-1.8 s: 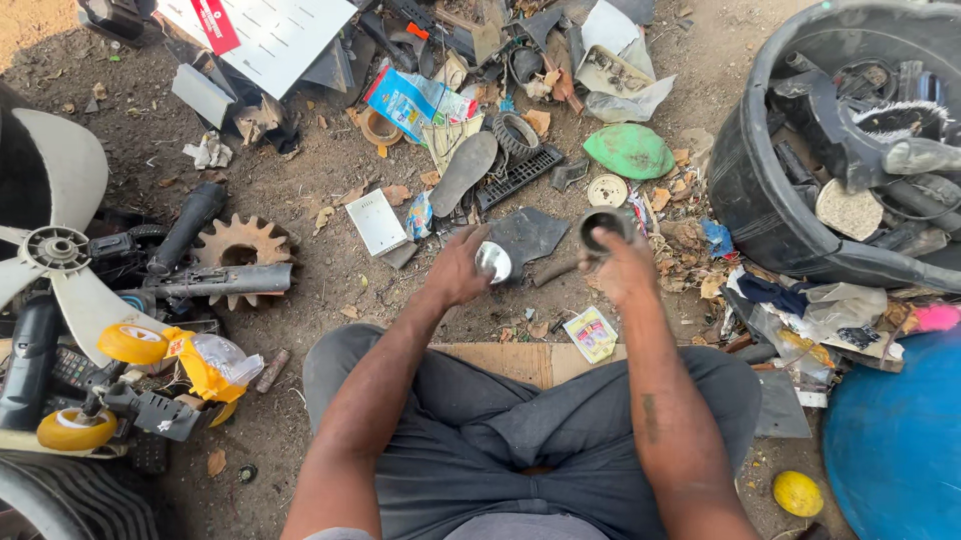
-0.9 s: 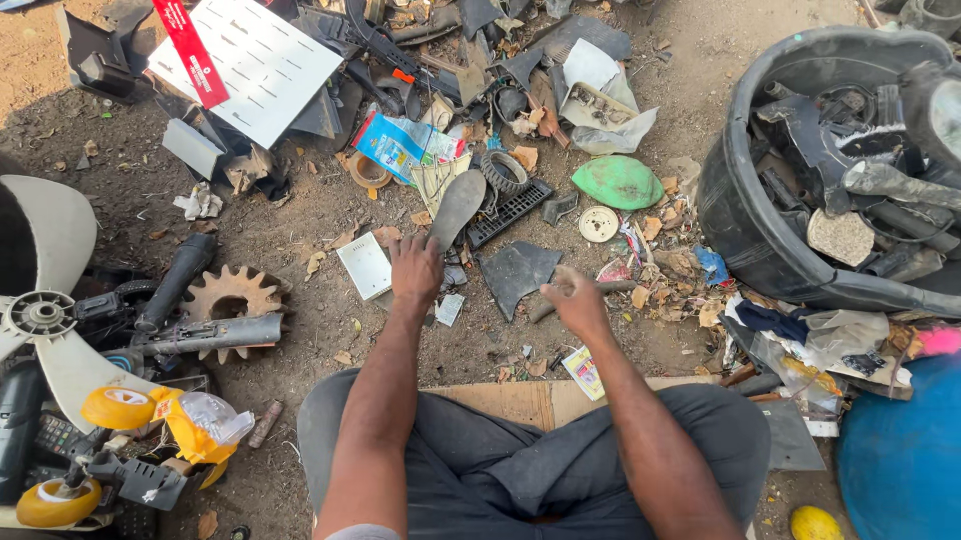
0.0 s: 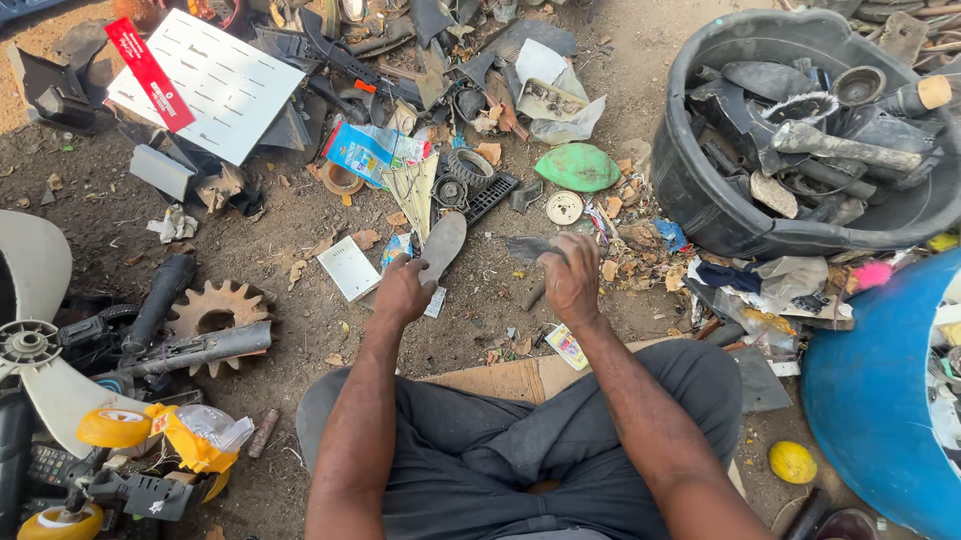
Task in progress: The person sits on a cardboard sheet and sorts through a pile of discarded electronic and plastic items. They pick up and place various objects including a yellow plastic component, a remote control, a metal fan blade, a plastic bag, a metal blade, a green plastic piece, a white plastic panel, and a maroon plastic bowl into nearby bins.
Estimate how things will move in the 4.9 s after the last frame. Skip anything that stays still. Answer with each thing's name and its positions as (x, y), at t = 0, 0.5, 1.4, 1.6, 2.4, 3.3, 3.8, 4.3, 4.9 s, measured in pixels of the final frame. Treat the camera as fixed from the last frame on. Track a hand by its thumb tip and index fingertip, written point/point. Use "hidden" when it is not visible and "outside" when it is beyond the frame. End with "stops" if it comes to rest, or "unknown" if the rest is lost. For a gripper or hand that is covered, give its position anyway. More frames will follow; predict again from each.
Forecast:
flat dark plastic sheet: (532, 249) (556, 312) hidden hidden hidden hidden hidden hidden hidden
cream triangular plastic piece: (413, 186) (413, 186) (409, 185) (410, 179) (526, 280) (461, 284) (474, 319) (510, 297) hidden
left hand: (431, 286)/(423, 268) (489, 290)/(490, 291) (411, 216)/(397, 216) (412, 213)/(395, 211) (493, 304)/(514, 317) (444, 326)/(469, 348) (434, 321)/(452, 311) (407, 309)/(427, 307) (377, 274)/(334, 272)
right hand: (541, 260)/(544, 257) (586, 299)/(586, 283) (502, 327)/(503, 311) (497, 327)/(496, 310) (527, 294)/(511, 297) (465, 334)/(463, 329) (528, 308)/(510, 299) (543, 322)/(548, 294) (521, 305)/(520, 283)

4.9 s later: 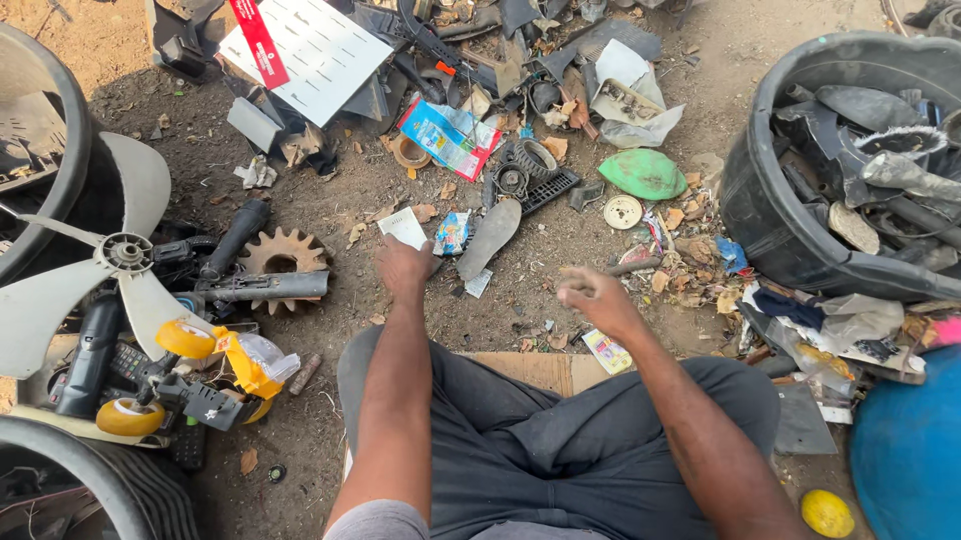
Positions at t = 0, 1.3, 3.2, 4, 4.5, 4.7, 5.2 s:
grey shoe insole: (490, 237) (510, 223) (756, 272) stops
small white rectangular cover: (402, 231) hidden outside stops
small blue wrapper: (452, 233) (495, 240) (730, 253) stops
small grey flat fragment: (420, 266) (420, 266) (496, 259) (549, 287) (632, 279) stops
curved dark hose piece: (631, 267) (631, 267) (631, 267) (700, 187) hidden hidden hidden
green plastic piece: (643, 172) (643, 172) (643, 172) (643, 172) (642, 156) (634, 159) (611, 207)
left hand: (429, 245)/(389, 238) (492, 266)/(489, 263) (494, 262)/(490, 249) (549, 292)/(544, 278) (559, 291)/(551, 277) (558, 294)/(550, 281) (550, 262)/(548, 251)
right hand: (564, 294)/(566, 273) (538, 289)/(546, 267) (881, 462)/(930, 453) (721, 206)/(732, 201) (653, 182)/(672, 149) (633, 179)/(653, 148) (641, 202)/(631, 190)

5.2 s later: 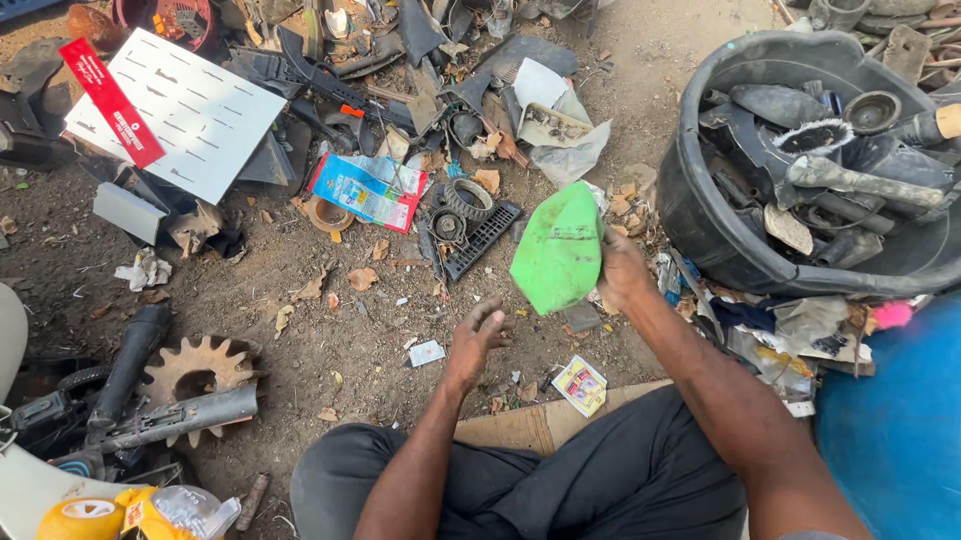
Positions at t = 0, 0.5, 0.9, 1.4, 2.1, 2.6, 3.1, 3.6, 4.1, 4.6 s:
green plastic piece: (559, 249) (511, 340) outside outside hidden hidden hidden hidden hidden hidden
cream plastic disc: (572, 232) (572, 232) (572, 232) (572, 232) (572, 232) (572, 232) (522, 279) (531, 251) (507, 259) (651, 291)
black plastic grille: (482, 239) (482, 239) (482, 239) (482, 239) (482, 239) (482, 239) (482, 239) (482, 239) (484, 252) (641, 259)
dark flat plastic strip: (432, 256) (432, 256) (432, 256) (432, 256) (432, 256) (432, 256) (432, 256) (432, 256) (445, 294) (456, 270)
left hand: (503, 315)/(500, 299) (489, 337)/(477, 331) (456, 313)/(455, 314) (462, 307)/(456, 309) (460, 311)/(447, 309) (426, 298)/(421, 296) (451, 298)/(451, 298) (463, 293)/(462, 296) (427, 295)/(433, 297) (452, 286)/(452, 279)
right hand: (587, 236)/(575, 223) (528, 326)/(529, 316) outside (533, 403)/(524, 374) (549, 488)/(533, 466) (551, 436)/(535, 415) (538, 268)/(536, 259) (532, 259)/(534, 254) (515, 255)/(497, 246) (672, 302)/(678, 290)

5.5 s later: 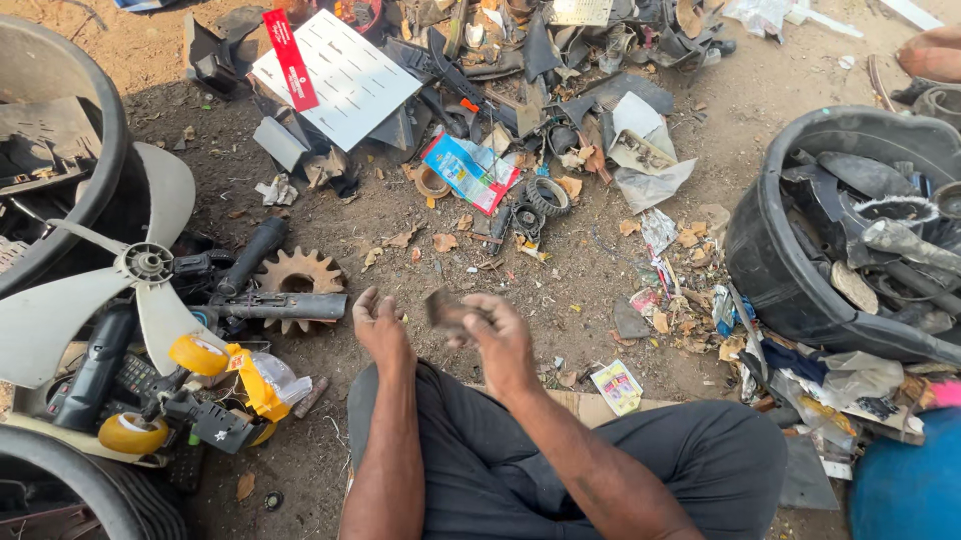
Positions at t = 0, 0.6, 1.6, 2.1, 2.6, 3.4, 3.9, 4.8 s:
treaded toy tire: (547, 195) (547, 195) (520, 208) (494, 287) (602, 313) outside hidden hidden
small black toy wheel: (526, 219) (530, 225) (447, 296) (477, 298) (568, 310) outside hidden hidden
small black plastic box: hidden hidden (546, 200) (546, 200) (546, 200) (546, 200) (546, 200) (432, 307)
left hand: (395, 293)/(381, 281) (459, 283)/(454, 285) (454, 284)/(442, 279) (461, 263)/(493, 277) (473, 282)/(482, 282) (493, 308)/(486, 299) (460, 285)/(459, 287) (432, 278)/(422, 279)
right hand: (472, 326)/(465, 309) (519, 250)/(527, 240) (493, 230)/(513, 211) (479, 316)/(501, 276) (590, 313)/(582, 301) outside (539, 268)/(544, 245) (437, 217)/(434, 209)

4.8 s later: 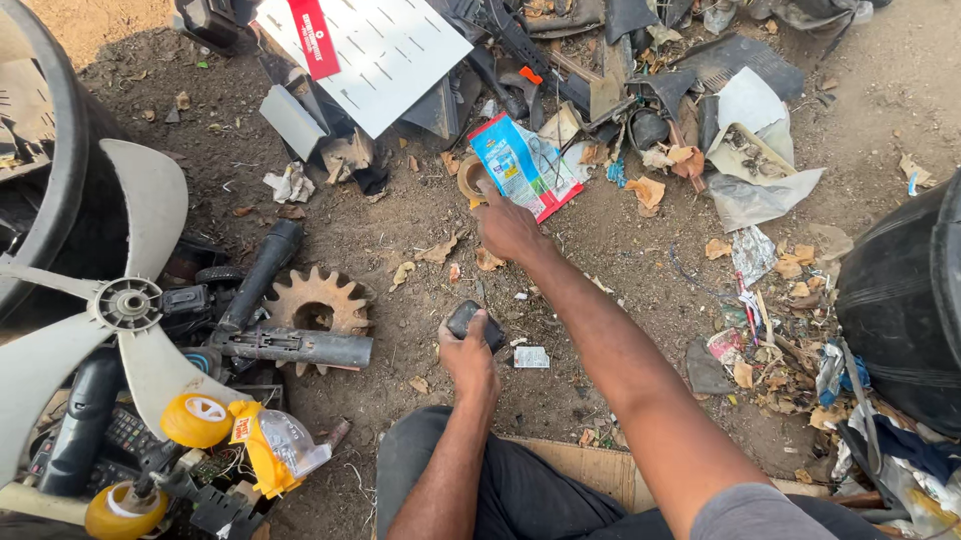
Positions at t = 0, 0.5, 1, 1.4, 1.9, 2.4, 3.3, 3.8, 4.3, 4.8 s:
small black plastic box: (471, 322) (514, 304) hidden hidden hidden hidden hidden hidden hidden hidden
round brown plastic lid: (476, 179) (533, 329) (784, 418) hidden hidden hidden hidden hidden outside outside
small black plastic chip: (553, 271) (553, 271) (553, 271) (553, 271) (553, 271) (553, 271) (553, 271) (577, 309) outside hidden
left hand: (480, 315)/(466, 311) (506, 306)/(513, 305) (532, 321)/(531, 319) (513, 313)/(507, 307) (501, 314)/(501, 310) (512, 317)/(511, 313) (512, 312)/(507, 306) (507, 312)/(510, 312) (510, 330)/(507, 325) (524, 335)/(521, 330)
right hand: (486, 229)/(482, 217) (550, 330)/(547, 305) (833, 448)/(813, 409) (712, 400)/(708, 377) (617, 311)/(612, 314) (606, 303)/(595, 299) (598, 324)/(608, 294) (582, 289)/(578, 289) outside outside

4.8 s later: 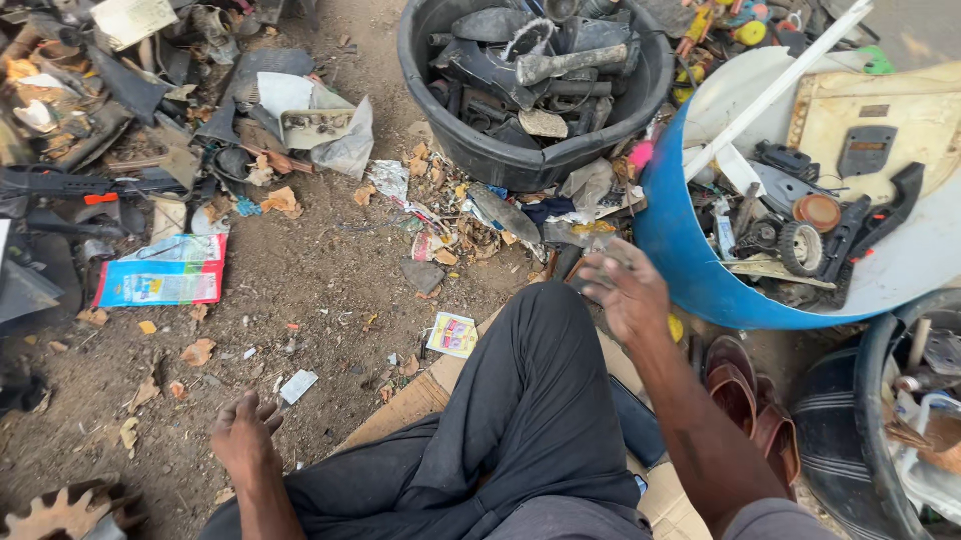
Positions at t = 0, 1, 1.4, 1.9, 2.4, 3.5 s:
white slotted plastic panel: outside outside outside outside (31, 307) (258, 360)
left hand: (250, 393)/(252, 391) (263, 385)/(272, 387) (186, 374)/(175, 376) (14, 347)/outside (175, 389)/(177, 375) (259, 409)/(251, 384)
right hand: (615, 264)/(617, 241) (462, 128)/(466, 116) (326, 340)/(313, 310) (323, 337)/(318, 313) (311, 291)/(322, 264) (373, 336)/(353, 325)

